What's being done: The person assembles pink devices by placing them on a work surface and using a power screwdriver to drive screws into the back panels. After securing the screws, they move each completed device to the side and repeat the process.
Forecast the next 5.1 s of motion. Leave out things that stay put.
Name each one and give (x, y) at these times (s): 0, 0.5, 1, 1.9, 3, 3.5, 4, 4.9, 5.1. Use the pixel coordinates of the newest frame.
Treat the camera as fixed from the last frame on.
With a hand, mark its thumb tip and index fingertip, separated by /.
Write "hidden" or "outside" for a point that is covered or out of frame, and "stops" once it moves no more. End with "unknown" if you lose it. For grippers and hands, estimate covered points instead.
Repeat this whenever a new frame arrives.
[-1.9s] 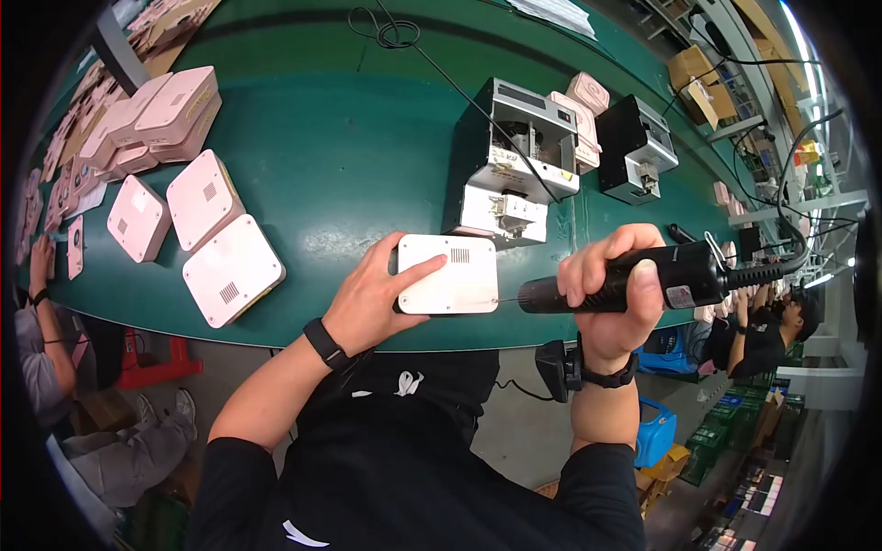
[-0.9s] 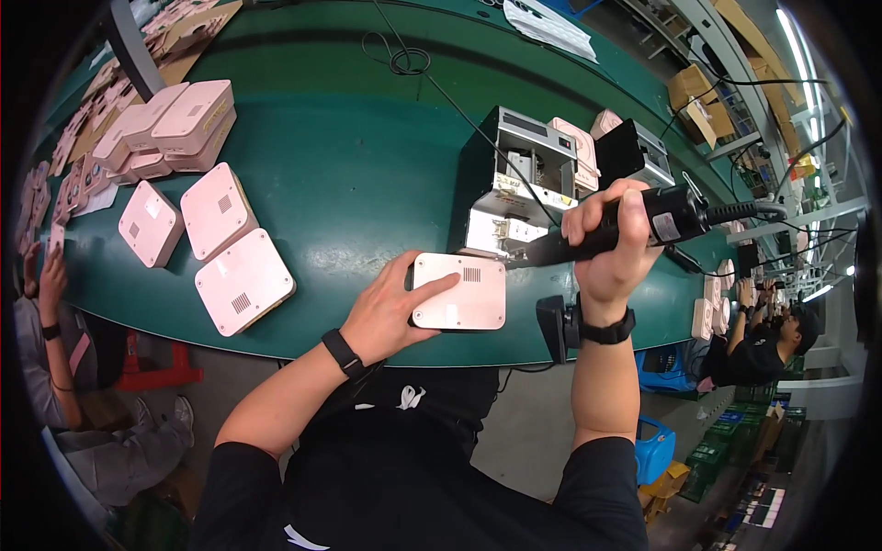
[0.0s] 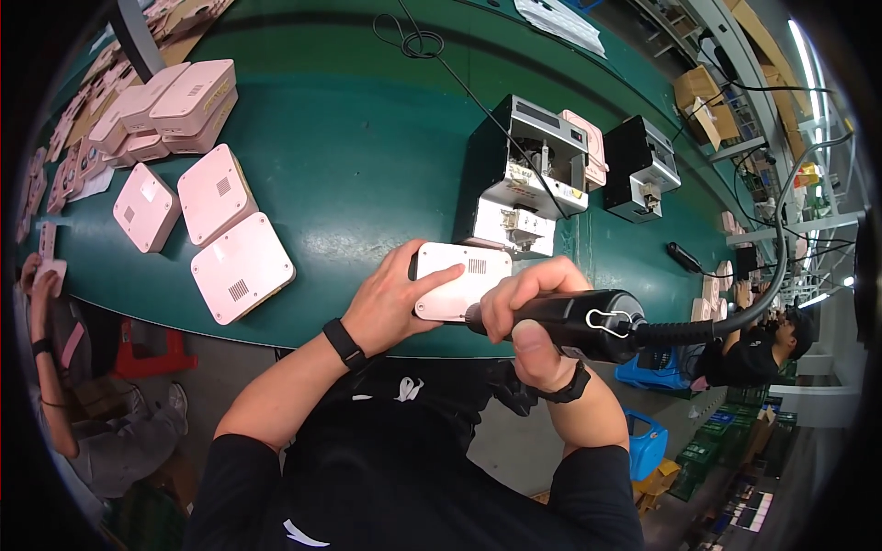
black power screwdriver: (565, 318) (627, 224) (529, 304) (658, 319) (652, 284) (632, 222) (610, 259) (629, 241) (613, 242)
pink device: (463, 285) (462, 284) (447, 280) (406, 283) (637, 117) stops
pink device: (243, 267) (243, 267) (243, 267) (243, 267) (397, 306) (458, 299) (463, 296) (477, 291) (477, 291)
right hand: (512, 333)/(524, 292) (642, 192)/(623, 185) (476, 322)/(485, 270) (722, 323)/(688, 295) (669, 260)/(652, 248) (638, 185)/(623, 186) (602, 235)/(592, 233) (630, 211)/(612, 204) (616, 211)/(598, 207)

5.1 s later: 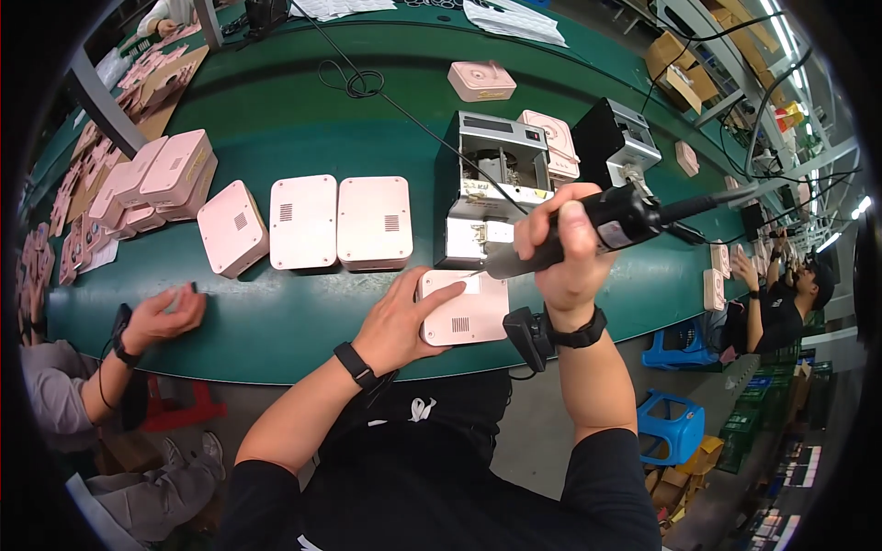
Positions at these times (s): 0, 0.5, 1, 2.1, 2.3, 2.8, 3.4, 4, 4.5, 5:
black power screwdriver: (576, 236) (566, 241) (595, 223) (614, 241) (599, 219) (587, 327) (586, 312) (621, 300) (605, 318) (612, 248)
pink device: (463, 306) (463, 305) (482, 311) (468, 307) stops
left hand: (444, 343)/(462, 286) (445, 341)/(463, 284) (462, 344)/(481, 291) (449, 340)/(465, 289) (450, 337)/(466, 282) stops
right hand: (571, 204)/(556, 203) (549, 219)/(539, 215) (602, 193)/(581, 186) (613, 214)/(598, 200) (598, 186)/(585, 179) (582, 332)/(565, 300) (586, 312)/(568, 285) (636, 284)/(614, 266) (603, 310)/(594, 291) (629, 226)/(610, 211)

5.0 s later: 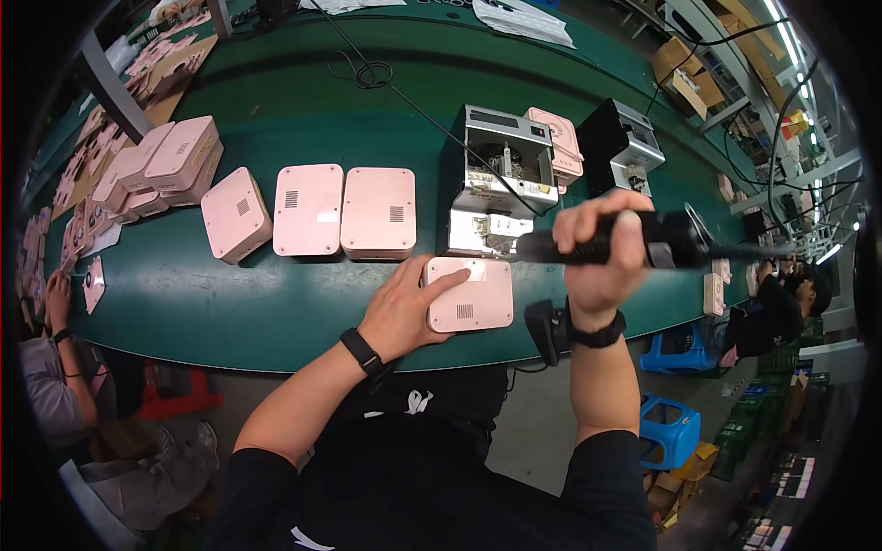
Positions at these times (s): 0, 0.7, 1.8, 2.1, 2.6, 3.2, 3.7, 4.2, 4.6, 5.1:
black power screwdriver: (613, 241) (616, 235) (522, 332) (519, 333) (656, 345) (655, 353) (636, 231) (605, 246) (619, 217) (597, 239)
pink device: (469, 293) (469, 292) (464, 290) (465, 287) (309, 128) (365, 84) stops
pink device: (379, 212) (379, 212) (379, 212) (379, 212) (379, 212) (386, 210) (429, 319) (450, 309) stops
left hand: (448, 329)/(467, 274) (451, 328)/(470, 273) (453, 327)/(467, 273) (453, 328)/(465, 273) (263, 125)/(314, 144) (397, 262)/(388, 188) (403, 370)/(434, 342) (434, 350)/(447, 290) stops
right hand: (631, 219)/(612, 205) (643, 208)/(618, 193) (480, 353)/(491, 305) (471, 362)/(485, 311) (716, 337)/(679, 323) (703, 347)/(670, 329) (651, 199)/(625, 187) (608, 216)/(589, 209) (627, 180)/(607, 172) (595, 209)/(578, 206)

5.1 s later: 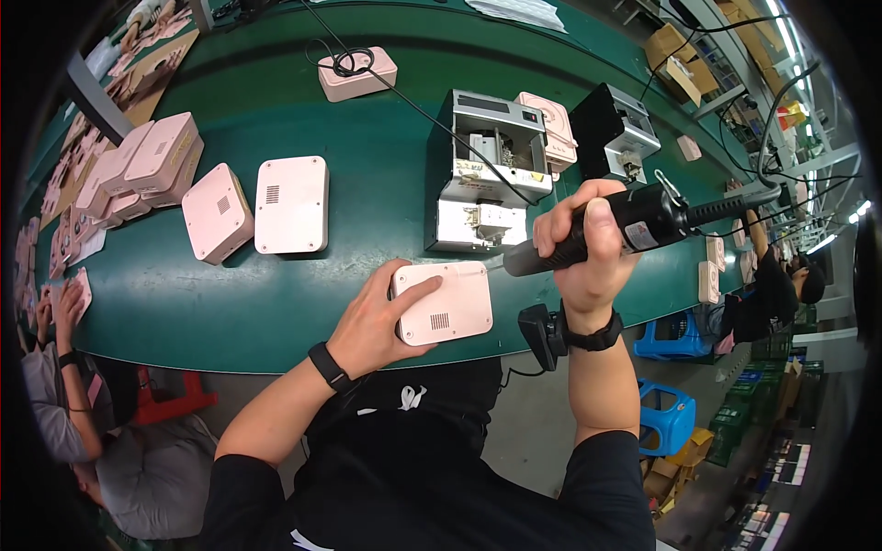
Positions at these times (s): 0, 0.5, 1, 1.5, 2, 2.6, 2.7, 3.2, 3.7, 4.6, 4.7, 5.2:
black power screwdriver: (598, 234) (582, 249) (594, 320) (669, 194) (602, 189) (569, 227) (568, 230) (609, 234) (590, 238) (608, 243) (603, 211) (620, 301)
pink device: (442, 302) (444, 305) (448, 296) (454, 309) (459, 299) (456, 299) (456, 299) (476, 299) (486, 296) (465, 295) (458, 288) (458, 285)
left hand: (428, 342)/(439, 281) (428, 343)/(441, 284) (430, 334)/(442, 275) (432, 348)/(444, 285) (436, 338)/(447, 278) (435, 339)/(447, 280) (435, 338)/(447, 280) (455, 337)/(470, 280) (466, 333)/(481, 280) (446, 332)/(459, 277) (439, 327)/(451, 270) (434, 325)/(449, 267)
right hand: (596, 203)/(577, 198) (574, 225)/(561, 217) (599, 303)/(587, 289) (710, 184)/(672, 144) (607, 150)/(585, 150) (556, 205)/(545, 197) (558, 207)/(547, 201) (608, 203)/(592, 191) (589, 210)/(570, 196) (610, 217)/(592, 202) (615, 179)/(597, 170) (631, 287)/(613, 268)

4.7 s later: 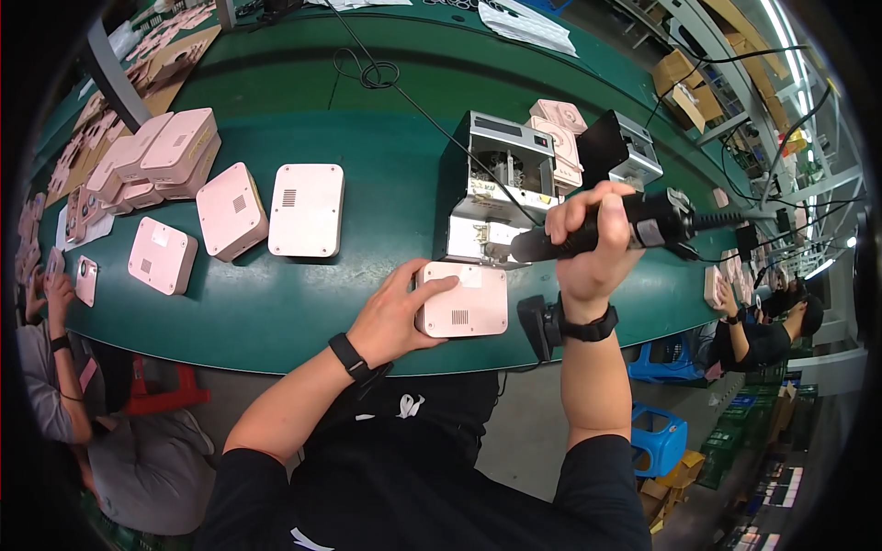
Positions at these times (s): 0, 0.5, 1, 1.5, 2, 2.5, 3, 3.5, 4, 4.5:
black power screwdriver: (604, 230) (616, 315) (599, 319) (608, 233) (611, 283) (604, 269) (579, 332) (610, 297) (587, 287) (531, 351)
right hand: (616, 201)/(600, 193) (627, 302)/(610, 283) (598, 309)/(589, 294) (620, 205)/(603, 197) (633, 257)/(605, 245) (615, 236)/(592, 231) (584, 333)/(569, 305) (633, 284)/(608, 263) (613, 262)/(579, 247) (496, 372)/(503, 320)

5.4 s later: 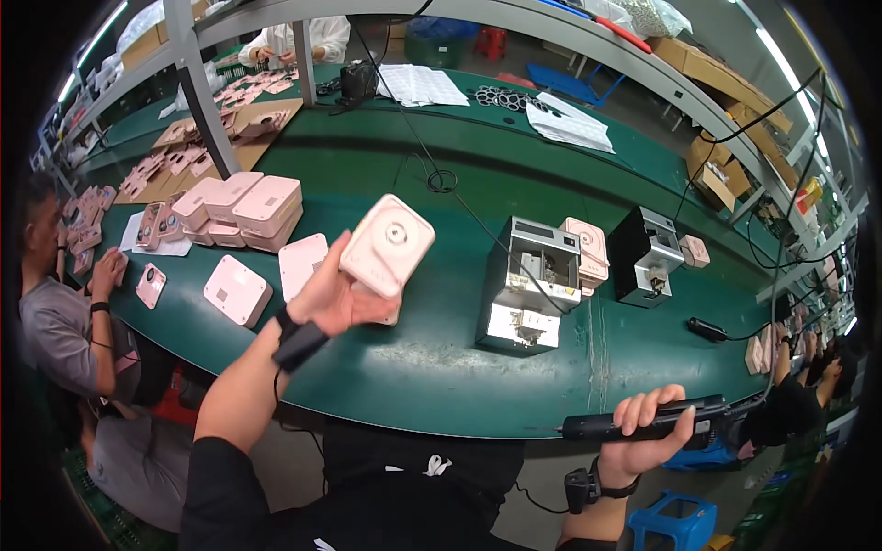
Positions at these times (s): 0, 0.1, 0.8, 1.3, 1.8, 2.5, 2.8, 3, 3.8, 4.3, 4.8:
black power screwdriver: (644, 423) (643, 422) (643, 421) (607, 298) (598, 332) (600, 327) (603, 303) (590, 321) (573, 317) (601, 303) (549, 315)
pink device: (387, 245) (382, 225) (371, 190) stops
pink device: (383, 311) (383, 311) (437, 305) (482, 375) (479, 371) (476, 365) (495, 367) (494, 366) (493, 360) (505, 368) (495, 365)
left hand: (357, 241)/(395, 258) (358, 211)/(389, 226) (415, 354)/(433, 296) (439, 419)/(467, 376) unknown
right hand: (699, 410)/(672, 399) (693, 406)/(666, 397) (681, 402)/(660, 396) (609, 269)/(600, 271) (586, 306)/(582, 303) (593, 301)/(586, 301) (602, 278)/(595, 276) (580, 298)/(575, 293) (557, 298)/(556, 298) (598, 280)/(593, 276) (525, 305)/(528, 300)

